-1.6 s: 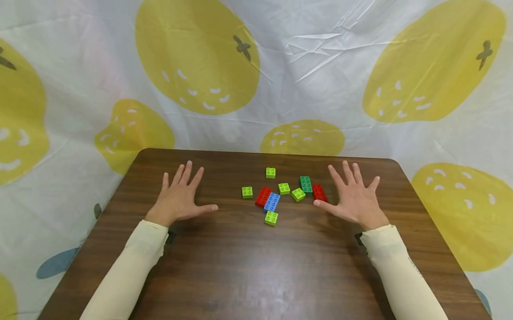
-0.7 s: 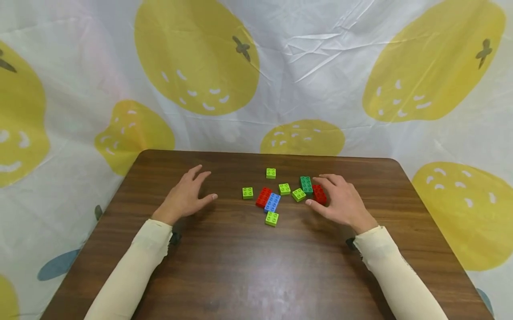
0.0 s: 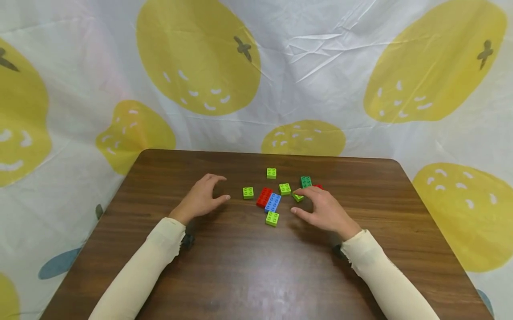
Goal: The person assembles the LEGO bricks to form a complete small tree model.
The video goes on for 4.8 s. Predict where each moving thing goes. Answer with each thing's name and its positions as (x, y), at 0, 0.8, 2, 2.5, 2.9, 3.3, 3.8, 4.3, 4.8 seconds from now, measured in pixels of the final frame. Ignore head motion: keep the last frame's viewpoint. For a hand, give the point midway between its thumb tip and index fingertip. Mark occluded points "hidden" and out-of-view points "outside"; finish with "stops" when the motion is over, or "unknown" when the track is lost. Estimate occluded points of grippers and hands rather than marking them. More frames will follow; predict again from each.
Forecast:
lime green square brick: (248, 192) (248, 192) (247, 195) (250, 206) (260, 217) (267, 226) (270, 229) stops
left hand: (232, 186) (246, 190) (250, 194) (253, 204) (262, 214) (269, 221) stops
right hand: (294, 200) (276, 212) (276, 212) (274, 208) (274, 209) (276, 216) (275, 220) stops

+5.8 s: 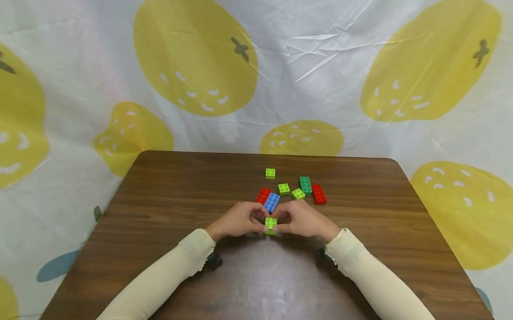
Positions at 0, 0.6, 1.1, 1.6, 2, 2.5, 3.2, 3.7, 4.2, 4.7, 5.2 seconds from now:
lime green square brick: (298, 194) (298, 194) (297, 194) (296, 198) (294, 198) (293, 197) (285, 203) (277, 214) (272, 220) stops
right hand: (275, 222) (285, 200) (294, 193) (295, 196) (294, 196) (292, 195) (285, 202) (277, 213) (272, 219) stops

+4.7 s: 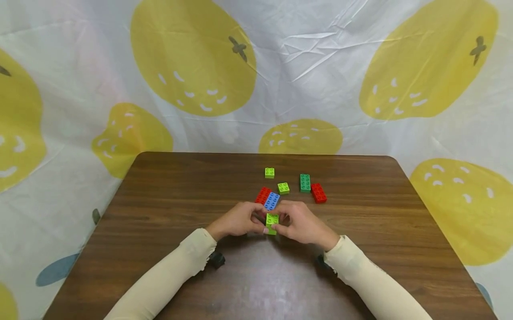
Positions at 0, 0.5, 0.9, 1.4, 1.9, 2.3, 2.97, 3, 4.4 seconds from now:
red rectangular brick: (262, 196) (262, 196) (262, 196) (262, 196) (262, 196) (262, 197) (261, 198) (261, 197) (252, 200)
left hand: (272, 222) (271, 222) (270, 219) (270, 219) (266, 207) (263, 196) (265, 197) (265, 197) (258, 198)

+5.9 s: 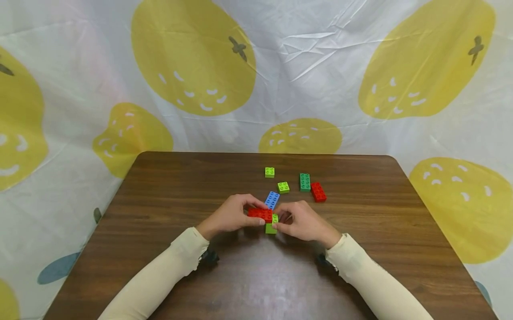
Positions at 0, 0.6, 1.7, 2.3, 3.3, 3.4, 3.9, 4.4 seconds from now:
red rectangular brick: (318, 192) (318, 192) (318, 192) (318, 192) (318, 187) (317, 188) (309, 191) (301, 197)
right hand: (276, 220) (275, 221) (289, 196) (309, 180) (314, 184) (313, 184) (305, 188) (295, 195)

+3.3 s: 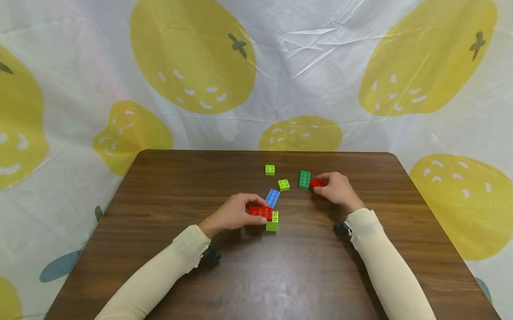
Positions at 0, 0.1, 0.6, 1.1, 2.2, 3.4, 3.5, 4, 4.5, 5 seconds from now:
red rectangular brick: (318, 185) (317, 185) (309, 188) (301, 195) (285, 213) stops
left hand: (270, 211) (270, 211) (270, 210) (269, 210) (270, 210) (270, 211) (270, 210) (265, 193) (271, 190) (277, 196)
right hand: (315, 182) (314, 181) (306, 186) (295, 192) (281, 210) stops

